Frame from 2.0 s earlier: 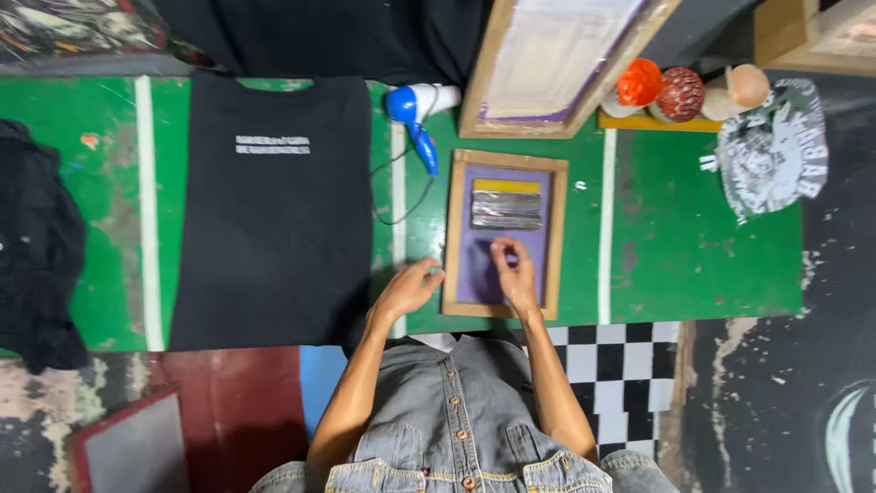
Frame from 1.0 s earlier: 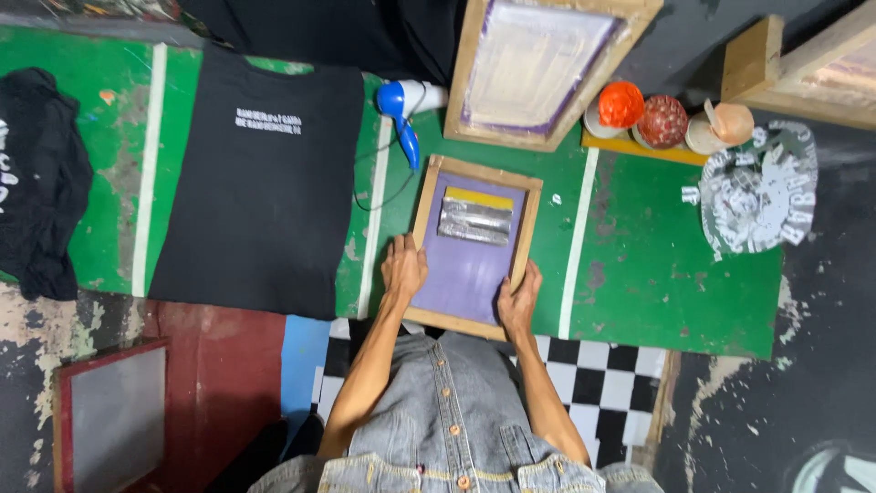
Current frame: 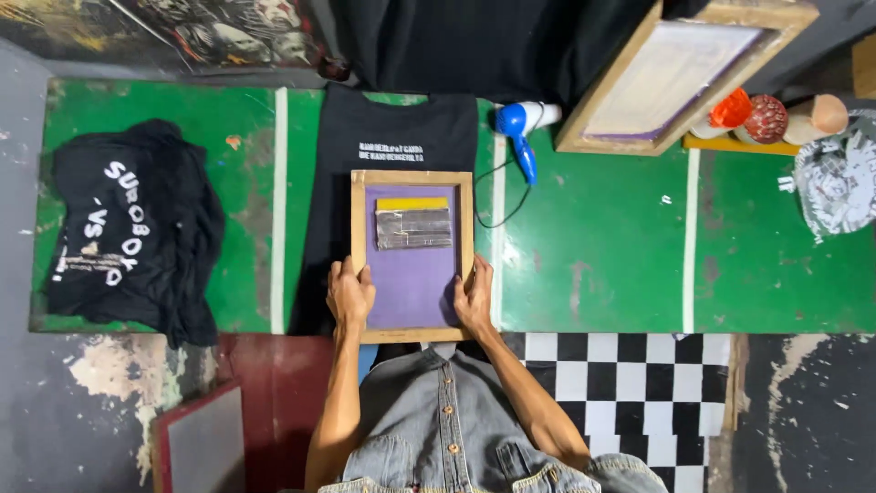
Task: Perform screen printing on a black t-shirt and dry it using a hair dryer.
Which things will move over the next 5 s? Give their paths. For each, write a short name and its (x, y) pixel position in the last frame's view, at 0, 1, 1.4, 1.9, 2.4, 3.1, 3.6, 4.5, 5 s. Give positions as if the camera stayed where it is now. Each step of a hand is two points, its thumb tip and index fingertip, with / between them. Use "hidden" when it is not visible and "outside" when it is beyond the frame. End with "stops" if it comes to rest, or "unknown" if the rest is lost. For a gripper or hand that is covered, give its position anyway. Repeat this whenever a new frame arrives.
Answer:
wooden screen printing frame with purple mesh: (412, 256) (383, 223) stops
squeegee with yellow blade: (412, 223) (382, 192) (383, 189) (384, 183) (383, 186) (389, 172) (367, 265) (379, 256) (383, 149)
left hand: (367, 271)/(352, 261) (343, 235)/(328, 224) (342, 226)/(327, 217) (342, 223)/(326, 214) (383, 205)/(393, 185) (387, 179)/(391, 165) (372, 268)/(375, 250) (380, 271)/(384, 258) (381, 165)/(384, 157)
right hand: (456, 276)/(470, 255) (422, 244)/(440, 222) (426, 240)/(443, 222) (421, 233)/(440, 214) (418, 236)/(430, 208) stops

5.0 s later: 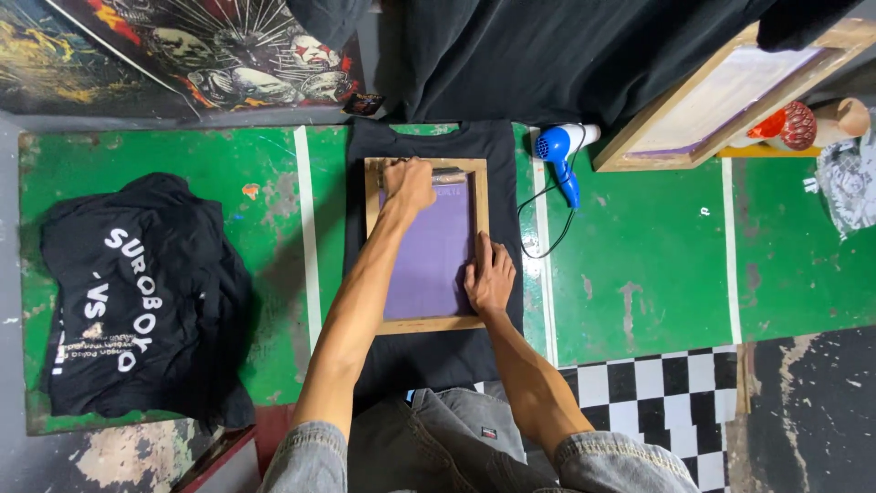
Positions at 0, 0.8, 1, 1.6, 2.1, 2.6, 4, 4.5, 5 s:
squeegee with yellow blade: (427, 173) (422, 273) (422, 310) (420, 193) (423, 278) (425, 280) (426, 271) (420, 219) (423, 313)
left hand: (422, 188)/(422, 178) (422, 278)/(422, 260) (424, 317)/(425, 296) (421, 209)/(422, 193) (423, 277)/(424, 259) (423, 298)/(420, 284) (429, 289)/(422, 280) (424, 230)/(422, 206) (426, 327)/(424, 302)

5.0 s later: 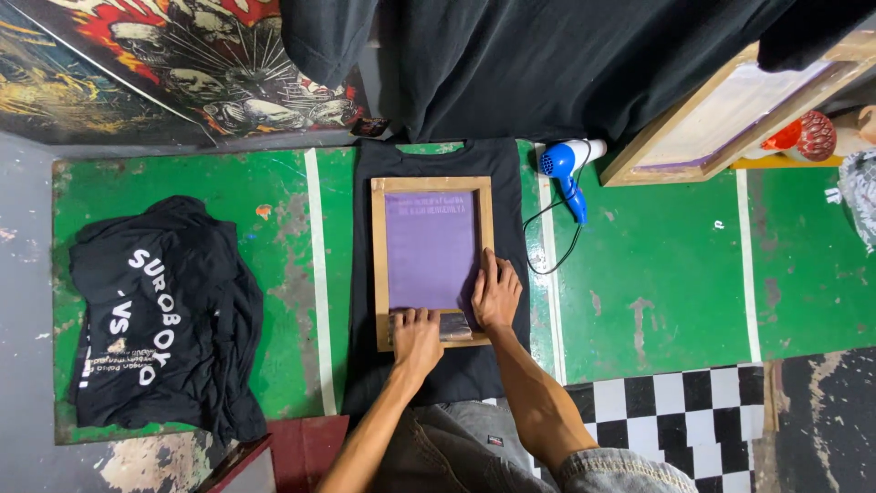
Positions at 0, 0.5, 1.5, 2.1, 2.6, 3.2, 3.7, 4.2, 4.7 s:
squeegee with yellow blade: (431, 325) (434, 208) (431, 298) (426, 256) (431, 319) (430, 211) (427, 223) (427, 223) (427, 230)
left hand: (435, 338)/(432, 313) (436, 221)/(430, 213) (433, 311)/(431, 301) (429, 267)/(430, 243) (432, 328)/(433, 310) (430, 225)/(435, 195) (424, 307)/(421, 280) (418, 348)/(418, 329) (419, 349)/(414, 329)
right hand: (480, 272)/(487, 248) (481, 271)/(489, 247) (481, 271)/(489, 247) (480, 273)/(488, 249) (480, 273)/(487, 250) (481, 273)/(489, 249) (479, 272)/(487, 249) (464, 334)/(477, 304) (477, 358)/(480, 337)

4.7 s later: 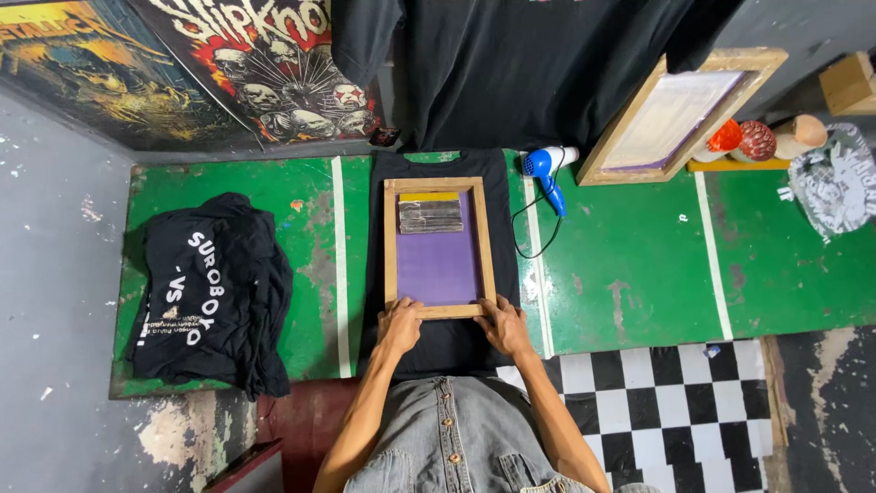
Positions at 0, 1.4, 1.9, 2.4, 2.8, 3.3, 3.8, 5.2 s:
left hand: (424, 319)/(419, 303) (425, 322)/(427, 303) (424, 326)/(429, 309) (422, 329)/(425, 313) (429, 319)/(424, 306) (419, 255)/(421, 225) (424, 236)/(431, 203) (430, 228)/(428, 228)
right hand: (473, 319)/(477, 303) (483, 315)/(488, 298) (481, 322)/(487, 305) (476, 327)/(478, 313) (468, 315)/(480, 293) (478, 273)/(487, 264) stops

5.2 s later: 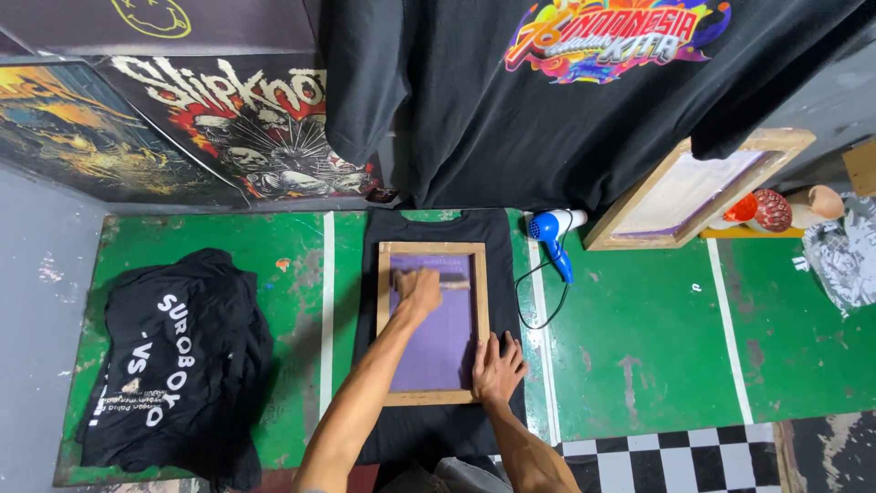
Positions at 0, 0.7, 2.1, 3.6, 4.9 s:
squeegee with yellow blade: (431, 281) (427, 377) (425, 372) (426, 378) (432, 357)
left hand: (430, 288)/(428, 288) (425, 381)/(429, 357) (424, 381)/(426, 357) (423, 379)/(423, 377) (427, 364)/(429, 367)

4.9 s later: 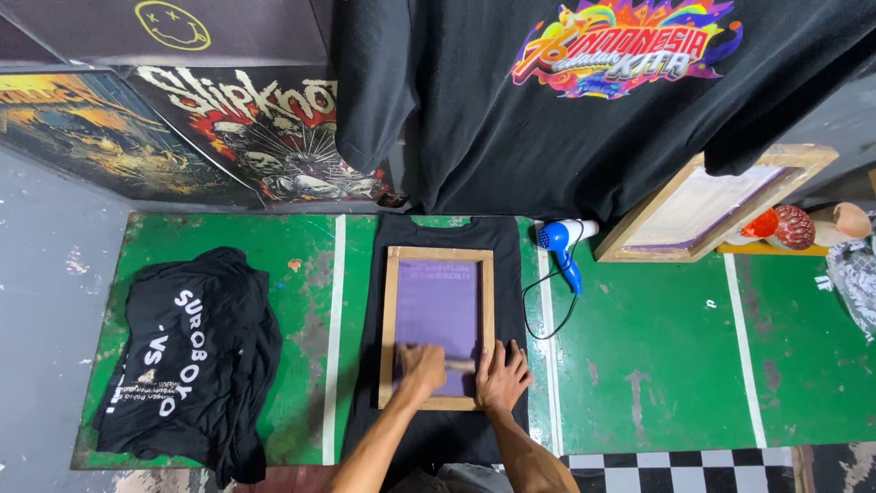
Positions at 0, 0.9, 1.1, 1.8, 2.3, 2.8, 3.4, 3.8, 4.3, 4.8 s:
wooden screen printing frame with purple mesh: (438, 326) (434, 330) (436, 329) (439, 333) (440, 342) (446, 349) (435, 349) (431, 342) (435, 338) (430, 328)
squeegee with yellow blade: (437, 362) (435, 283) (433, 297) (436, 309) (436, 309) (441, 318) (430, 313) (426, 297) (429, 294) (425, 286)
left hand: (432, 368)/(433, 371) (435, 284)/(435, 269) (429, 313)/(437, 284) (425, 424)/(423, 395) (420, 420)/(423, 407) (424, 431)/(427, 411) (410, 426)/(415, 406) (404, 419)/(409, 398) (415, 425)/(419, 406) (414, 410)/(413, 396)
right hand: (484, 353)/(498, 342) (482, 352)/(496, 343) (482, 355)/(497, 345) (477, 397)/(495, 365) (487, 426)/(487, 404) (501, 433)/(499, 415) (492, 420)/(512, 383) (474, 426)/(500, 384) (463, 418)/(492, 375) (470, 379)/(495, 357)

